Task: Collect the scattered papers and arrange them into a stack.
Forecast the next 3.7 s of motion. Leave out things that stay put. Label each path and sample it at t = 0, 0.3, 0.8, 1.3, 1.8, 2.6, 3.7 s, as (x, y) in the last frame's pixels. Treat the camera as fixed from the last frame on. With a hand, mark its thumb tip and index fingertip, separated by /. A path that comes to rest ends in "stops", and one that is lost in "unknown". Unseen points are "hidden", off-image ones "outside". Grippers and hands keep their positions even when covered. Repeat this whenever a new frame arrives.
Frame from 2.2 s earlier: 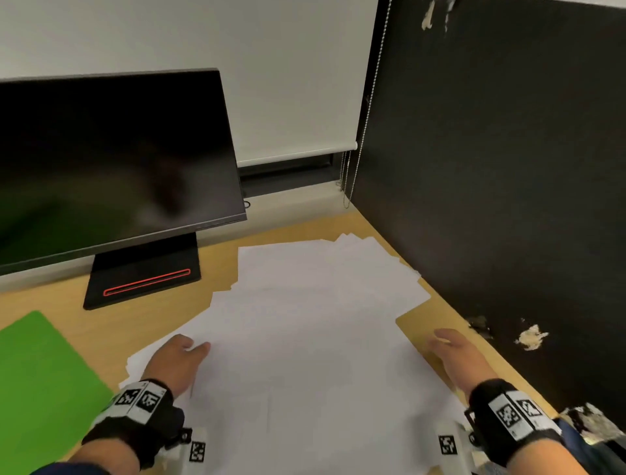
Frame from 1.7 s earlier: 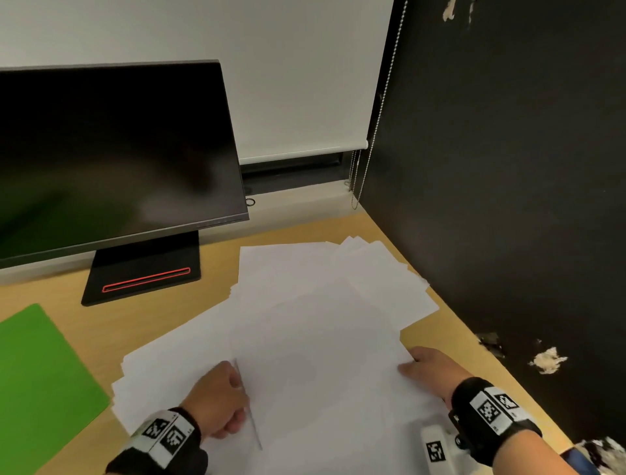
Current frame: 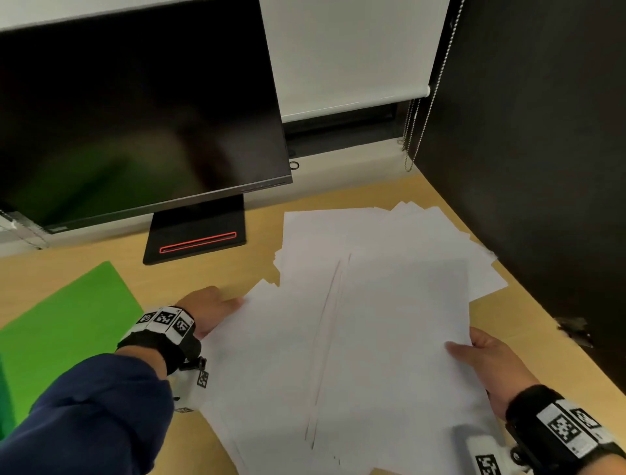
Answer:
stack of white paper sheets: (362, 362) (362, 362) (369, 354) (348, 329) (379, 341) (427, 345) (430, 344)
left hand: (242, 297)/(221, 310) (258, 317)/(231, 339) (184, 297)/(192, 297) (240, 218)/(254, 211) (335, 293)/(319, 278) (295, 233)/(287, 250) (289, 280)/(293, 269)
right hand: (449, 347)/(439, 333) (449, 348)/(439, 336) (450, 346)/(439, 333) (449, 339)/(436, 332) (438, 328)/(429, 331) (500, 366)/(509, 370) (506, 367)/(515, 366)

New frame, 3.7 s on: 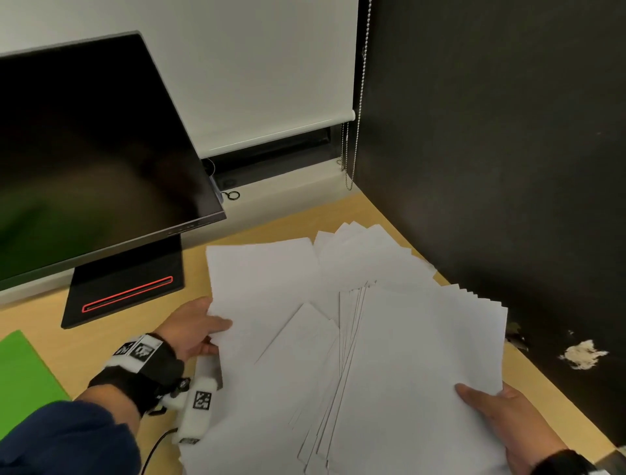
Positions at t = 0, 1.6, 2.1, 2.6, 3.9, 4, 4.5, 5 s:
stack of white paper sheets: (381, 372) (310, 339) (359, 372) (364, 373) (372, 368) (377, 376) (382, 377) (372, 385)
left hand: (230, 325)/(235, 312) (199, 341)/(220, 338) (259, 342)/(271, 344) (280, 367)/(283, 369) (306, 313)/(316, 316) (329, 317)/(344, 325) (331, 277)/(339, 276) (298, 327)/(301, 328)
right hand: (453, 387)/(461, 384) (437, 387)/(431, 376) (431, 368)/(424, 362) (428, 370)/(424, 360) (427, 365)/(419, 355) (426, 369)/(420, 357) (428, 385)/(426, 363) (429, 401)/(421, 376)

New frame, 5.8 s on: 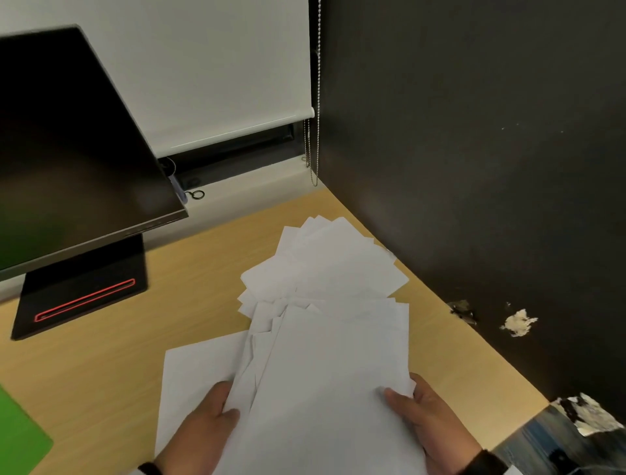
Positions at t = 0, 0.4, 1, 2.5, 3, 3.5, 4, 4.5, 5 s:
stack of white paper sheets: (328, 387) (323, 390) (326, 396) (379, 360) (385, 348) (382, 346) (380, 347) (378, 349) (361, 353)
left hand: (232, 412)/(244, 388) (227, 416)/(241, 417) (261, 402)/(282, 368) (206, 259)/(211, 247) (281, 280)/(250, 256) (281, 263)/(260, 269) (290, 267)/(267, 265) (282, 276)/(277, 276) (214, 223)/(226, 213)
right hand: (382, 388)/(382, 373) (389, 389)/(387, 378) (372, 394)/(370, 375) (418, 410)/(447, 379) (436, 393)/(448, 380) (420, 411)/(434, 400) (438, 404)/(444, 393) (437, 406)/(445, 393) (417, 385)/(423, 369)

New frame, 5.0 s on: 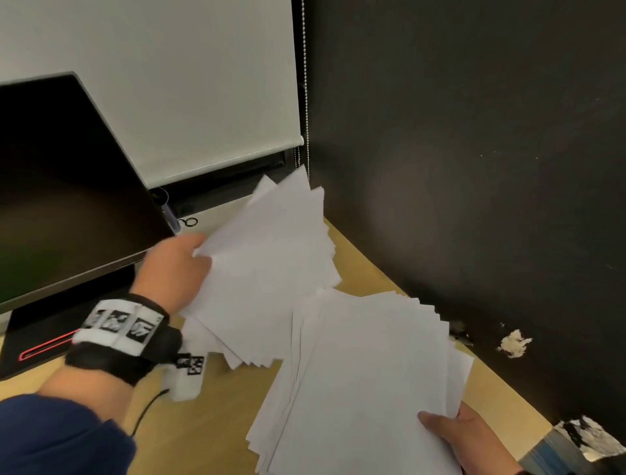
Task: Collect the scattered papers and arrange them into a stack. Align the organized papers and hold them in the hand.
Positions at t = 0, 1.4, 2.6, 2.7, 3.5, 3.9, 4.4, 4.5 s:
stack of white paper sheets: (357, 382) (322, 396) (323, 381) (322, 379) (321, 377) (303, 373) (265, 372) (262, 375)
left hand: (206, 253)/(217, 242) (268, 354)/(262, 350) (269, 348)/(269, 333) (271, 346)/(266, 325) (271, 348)/(259, 323) (189, 350)/(239, 362) (183, 407)/(222, 413) (190, 410)/(220, 403)
right hand: (416, 413)/(421, 395) (377, 376)/(375, 359) (374, 369)/(378, 345) (369, 364)/(378, 337) (365, 380)/(370, 351) (356, 407)/(352, 397) (277, 435)/(265, 415) (263, 446)/(252, 433)

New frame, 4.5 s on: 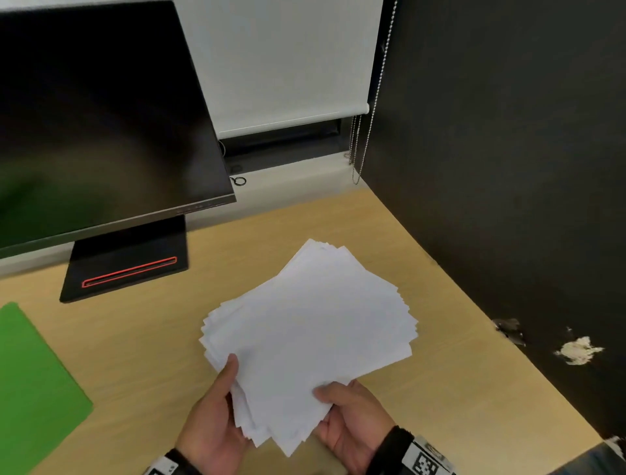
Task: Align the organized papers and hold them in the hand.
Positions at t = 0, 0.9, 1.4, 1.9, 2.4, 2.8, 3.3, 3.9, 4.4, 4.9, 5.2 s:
stack of white paper sheets: (308, 338) (278, 367) (284, 364) (279, 354) (279, 347) (280, 340) (278, 269) (285, 290) (280, 292) (281, 306) (284, 299)
left hand: (240, 358)/(264, 356) (205, 376)/(207, 358) (204, 362)/(212, 340) (215, 354)/(215, 313) (214, 344)/(214, 327) (208, 353)/(218, 334) (197, 304)/(199, 275) (201, 312)/(205, 267) (200, 318)/(204, 286) (185, 322)/(186, 274) (195, 324)/(201, 274)
right hand: (307, 403)/(294, 390) (371, 365)/(357, 349) (358, 343)/(355, 337) (346, 332)/(357, 299) (346, 329)/(355, 309) (353, 325)/(349, 319) (359, 290)/(352, 270) (370, 290)/(367, 263) (366, 302)/(356, 278) (372, 315)/(368, 295) (365, 309)/(365, 283)

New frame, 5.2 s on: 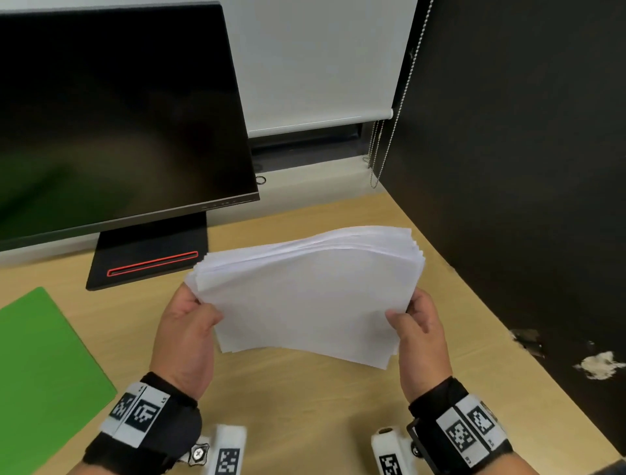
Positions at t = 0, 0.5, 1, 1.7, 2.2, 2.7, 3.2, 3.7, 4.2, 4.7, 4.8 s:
left hand: (220, 317)/(228, 268) (223, 307)/(226, 275) (224, 319)/(230, 288) (227, 319)/(229, 300) (225, 307)/(230, 280) (223, 303)/(225, 270) (217, 292)/(217, 251) (222, 288)/(235, 254) (218, 292)/(227, 255) (218, 308)/(223, 273) (219, 312)/(226, 284)
right hand: (388, 311)/(389, 286) (399, 303)/(393, 280) (409, 286)/(401, 267) (416, 266)/(413, 247) (395, 305)/(394, 268) (387, 300)/(399, 261) (384, 304)/(393, 266) (385, 301)/(398, 261) (388, 294)/(389, 260) (389, 303)/(393, 259) (389, 308)/(387, 269)

